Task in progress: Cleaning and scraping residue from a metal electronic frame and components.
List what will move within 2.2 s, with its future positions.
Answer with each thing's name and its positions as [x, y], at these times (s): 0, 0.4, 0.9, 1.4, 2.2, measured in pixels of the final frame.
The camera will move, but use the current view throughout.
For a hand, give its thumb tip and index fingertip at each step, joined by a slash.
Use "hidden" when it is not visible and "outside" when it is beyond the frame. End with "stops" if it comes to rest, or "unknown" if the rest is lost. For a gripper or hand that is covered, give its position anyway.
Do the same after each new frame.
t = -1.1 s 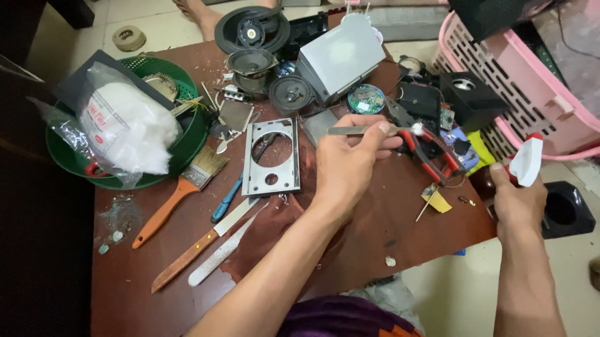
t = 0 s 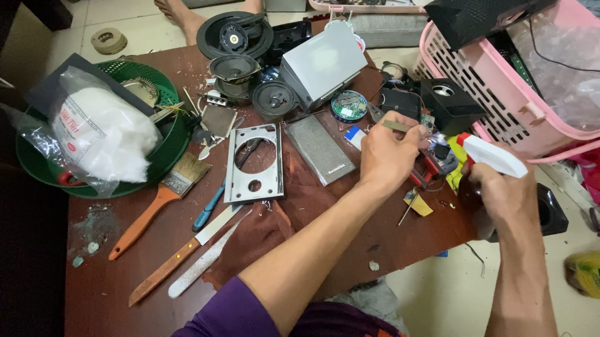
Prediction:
right hand: [476, 174]/[471, 161] [473, 172]/[483, 148] [469, 171]/[480, 155] stops

